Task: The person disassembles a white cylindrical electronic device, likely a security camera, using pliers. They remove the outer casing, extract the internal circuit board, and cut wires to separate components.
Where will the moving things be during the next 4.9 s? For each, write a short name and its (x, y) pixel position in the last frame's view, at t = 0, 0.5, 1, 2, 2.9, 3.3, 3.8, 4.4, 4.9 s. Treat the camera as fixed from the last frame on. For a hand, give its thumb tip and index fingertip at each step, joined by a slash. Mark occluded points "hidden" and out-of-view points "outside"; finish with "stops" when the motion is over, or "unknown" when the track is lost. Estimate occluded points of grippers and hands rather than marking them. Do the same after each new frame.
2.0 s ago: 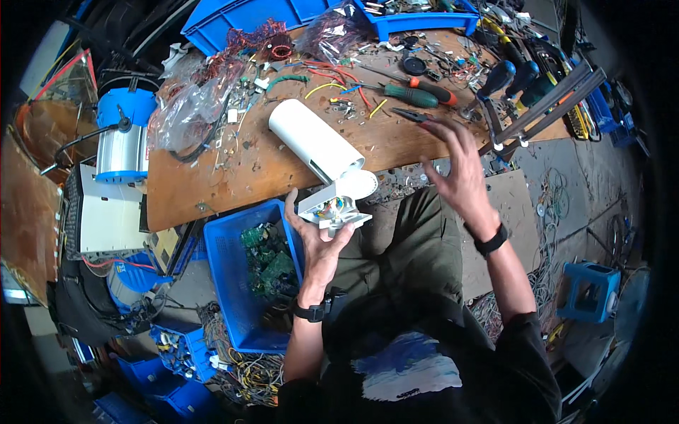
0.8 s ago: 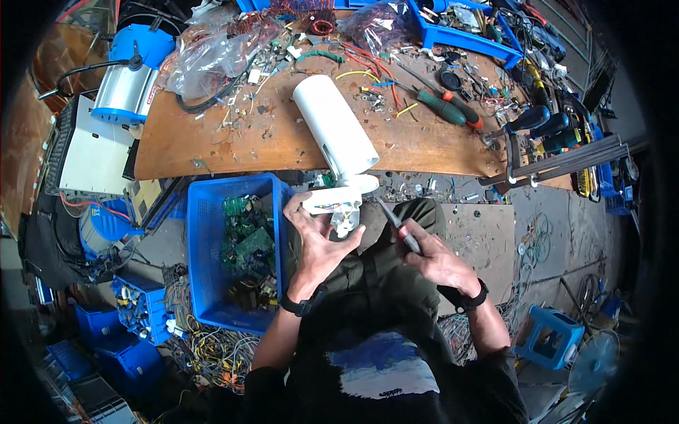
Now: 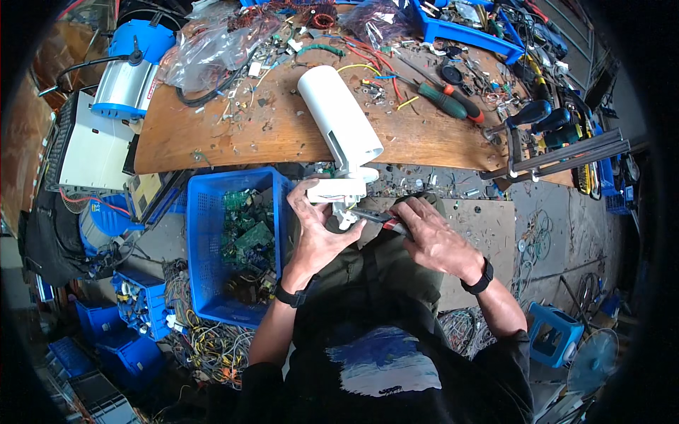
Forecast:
white cylindrical device: (343, 127) (343, 126) (340, 125) (311, 141) (310, 132) (343, 111) (374, 100) (385, 127) (399, 124)
red and grey needle-nose pliers: (392, 224) (383, 227) (382, 233) (386, 231) (386, 229) (394, 216) (433, 188) (418, 140) (435, 150)
left hand: (360, 222)/(319, 181) (335, 209)/(346, 202) (336, 199)/(367, 201) (351, 206)/(398, 188) (335, 196)/(354, 191) (318, 158)/(325, 155) (357, 116)/(343, 133) (362, 155)/(353, 164) (355, 206)/(316, 165)
right hand: (411, 237)/(397, 208) (397, 247)/(394, 221) (389, 265)/(380, 254) (408, 252)/(404, 259) (408, 258)/(387, 249) (410, 247)/(387, 233) (421, 217)/(415, 198) (402, 143)/(383, 147) (385, 156)/(411, 145)

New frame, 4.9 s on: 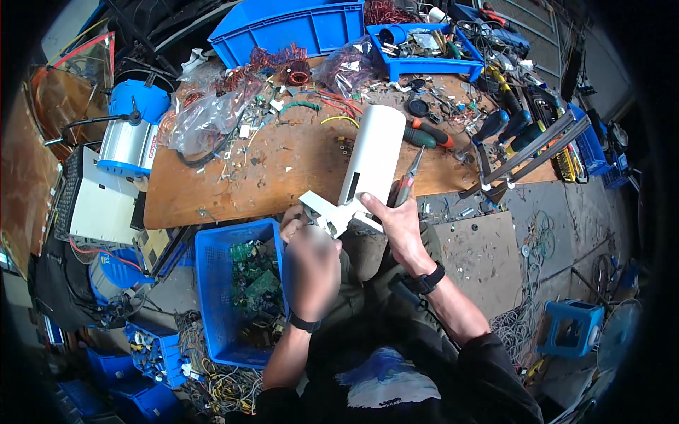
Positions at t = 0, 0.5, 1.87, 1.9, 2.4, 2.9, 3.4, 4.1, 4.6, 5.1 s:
white cylindrical device: (370, 166) (382, 164) (375, 189) (375, 190) (377, 198) (381, 198) (385, 203) (374, 216) (365, 226) (366, 224)
red and grey needle-nose pliers: (407, 182) (421, 178) (406, 184) (406, 185) hidden hidden hidden hidden hidden hidden
white rectangular plastic cover: hidden hidden hidden hidden hidden hidden hidden (344, 320) (325, 340) (330, 326)
left hand: (340, 243)/(304, 212) (342, 240)/(327, 221) (379, 254)/(362, 233) (378, 254)/(362, 233) (361, 261)/(349, 246) (370, 262)/(356, 242) (373, 270)/(365, 245) (337, 287)/(357, 272) (301, 291)/(345, 290) (318, 264)/(359, 270)
right hand: (362, 197)/(387, 182) (374, 194)/(401, 178) (399, 191)/(379, 193) (399, 191)/(379, 194) (399, 196)/(373, 199) (404, 194)/(377, 198) (408, 190)/(374, 198) (403, 201)/(367, 206) (394, 213)/(360, 218) (397, 200)/(362, 211)

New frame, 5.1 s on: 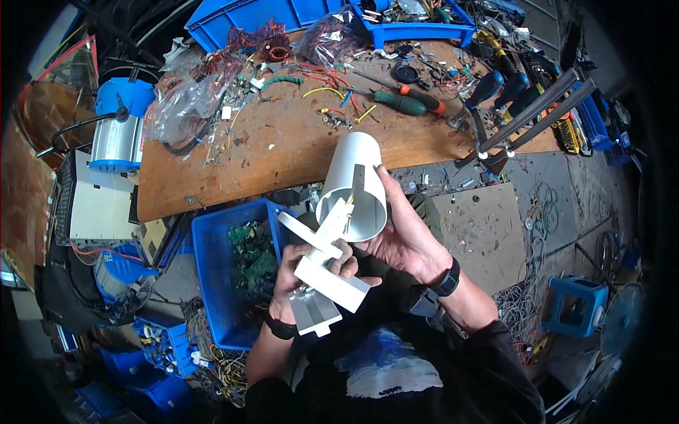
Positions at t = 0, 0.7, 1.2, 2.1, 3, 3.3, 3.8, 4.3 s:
white cylindrical device: (350, 199) (330, 185) (347, 173) (348, 262) (286, 233) (268, 200) (290, 141) (305, 151)
red and grey needle-nose pliers: hidden (407, 189) (447, 207) (446, 291) (525, 353) (492, 306) (439, 243) (400, 202)
white rectangular plastic cover: (314, 311) (329, 283) (382, 249) (394, 306) (361, 271) (349, 234) (348, 174) (360, 201)
left hand: (299, 244)/(343, 249) (296, 218)/(341, 217) (318, 201)/(358, 183) (350, 286)/(365, 265) (300, 262)/(318, 236) (292, 227)/(300, 205) (315, 167)/(314, 153) (340, 203)/(334, 186)
right hand: (383, 172)/(347, 185) (381, 209)/(373, 205) (394, 247)/(406, 205) (413, 314)/(422, 291) (499, 343)/(505, 336) outside outside (374, 204)/(372, 184)

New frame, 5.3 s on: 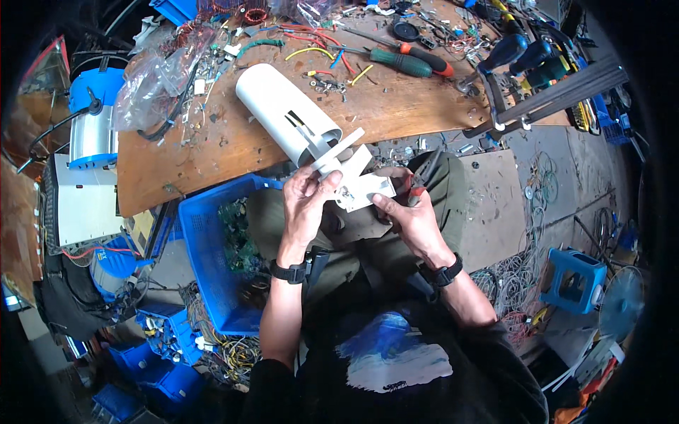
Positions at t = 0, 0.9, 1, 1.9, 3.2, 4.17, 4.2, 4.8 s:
white cylindrical device: (295, 122) (261, 101) (259, 97) (249, 87) (226, 93) (240, 80) (241, 80) (258, 86)
red and grey needle-nose pliers: (419, 187) hidden hidden (360, 135) (317, 236) (403, 157) (403, 157) (392, 174)
small green circuit board: hidden (315, 135) (317, 129) (300, 106) (281, 107) (306, 96) (307, 97) (323, 114)
white rectangular plastic cover: (367, 192) (359, 163) (355, 164) (341, 130) (304, 153) (325, 151) (326, 151) (331, 162)
left hand: (337, 173)/(338, 157) (261, 128)/(286, 109) (258, 125)/(283, 106) (249, 104)/(276, 85) (275, 126)/(278, 94) (298, 132)/(292, 90) (298, 133)/(293, 91) (304, 149)/(299, 99)
right hand: (374, 198)/(375, 180) (365, 176)/(367, 194) (359, 178)/(363, 200) (331, 151)/(332, 100) (337, 208)/(286, 180) (400, 209)/(386, 161) (401, 211)/(386, 162) (409, 219)/(395, 155)

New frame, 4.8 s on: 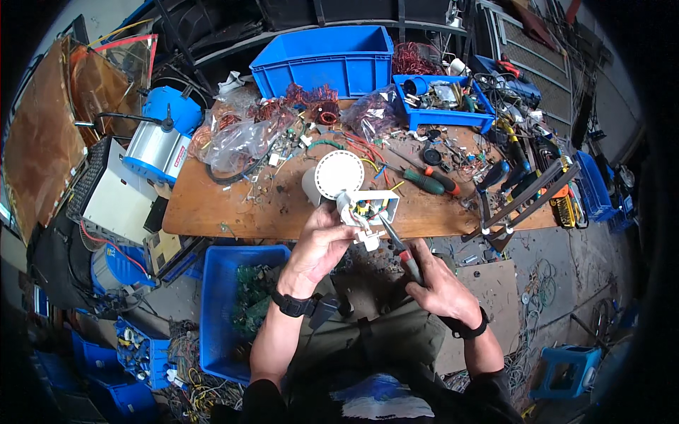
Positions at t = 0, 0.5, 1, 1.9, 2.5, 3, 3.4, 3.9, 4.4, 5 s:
white cylindrical device: (336, 180) (331, 179) (336, 184) (325, 195) (310, 199) (320, 206) stops
red and grey needle-nose pliers: (404, 254) (410, 252) (409, 261) (402, 265) (364, 304) (377, 273) (379, 262) (376, 264) (376, 257) (416, 220)
small green circuit board: (370, 209) (365, 203) (369, 213) (365, 213) (353, 205) (368, 219) (366, 225) (365, 219) (378, 212) (378, 221)
white rectangular plastic cover: (368, 240) (366, 234) (370, 243) (376, 244) (373, 230) (382, 244) (380, 247) (382, 241) (390, 238) (379, 242)
left hand: (355, 227)/(357, 196) (330, 214)/(347, 196) (344, 226)/(356, 197) (328, 188)/(343, 187) (329, 194)/(343, 190) (343, 212)/(351, 194) (343, 215)/(351, 205) (338, 214)/(347, 206) (340, 214)/(351, 198) (341, 213)/(351, 197)
right hand: (411, 285)/(408, 243) (419, 286)/(407, 248) (418, 290)/(407, 257) (394, 291)/(379, 266) (372, 357)/(348, 317) (388, 312)/(369, 292) (395, 290)/(374, 279) (380, 294)/(379, 285) (371, 284)/(384, 252) (380, 239)/(407, 223)

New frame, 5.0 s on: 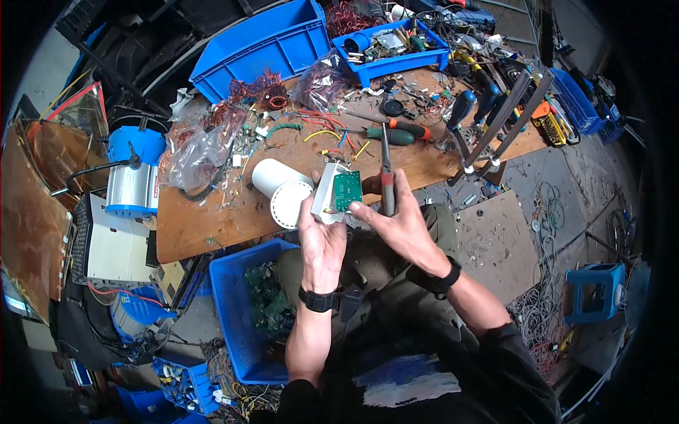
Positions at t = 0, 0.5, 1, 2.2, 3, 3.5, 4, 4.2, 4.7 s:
white cylindrical device: (286, 194) (283, 185) (294, 175) (296, 163) (305, 161) stops
red and grey needle-nose pliers: (387, 178) (382, 204) (401, 209) (380, 216) (371, 236) (388, 232) (386, 237) (378, 234) (372, 234)
small green circuit board: (347, 191) (364, 227) (381, 234) (358, 232) (349, 244) (354, 247) (338, 239) stops
white rectangular plastic cover: (357, 211) (346, 217) (372, 263) (350, 261) (344, 263) (337, 263) (328, 252) stops
left hand: (310, 193)/(315, 173) (302, 180)/(309, 164) (318, 175)/(317, 164) (307, 209)/(300, 196) (363, 252)/(339, 231) (348, 251)/(350, 232) (348, 250)/(333, 232) stops
right hand: (353, 209)/(380, 184) (361, 238)/(370, 213) (390, 234)/(384, 221) (364, 233)/(365, 228) (364, 249)/(360, 244) (382, 241)/(375, 237) (402, 244)/(391, 226) (395, 235)/(384, 222) (383, 231)/(378, 221)

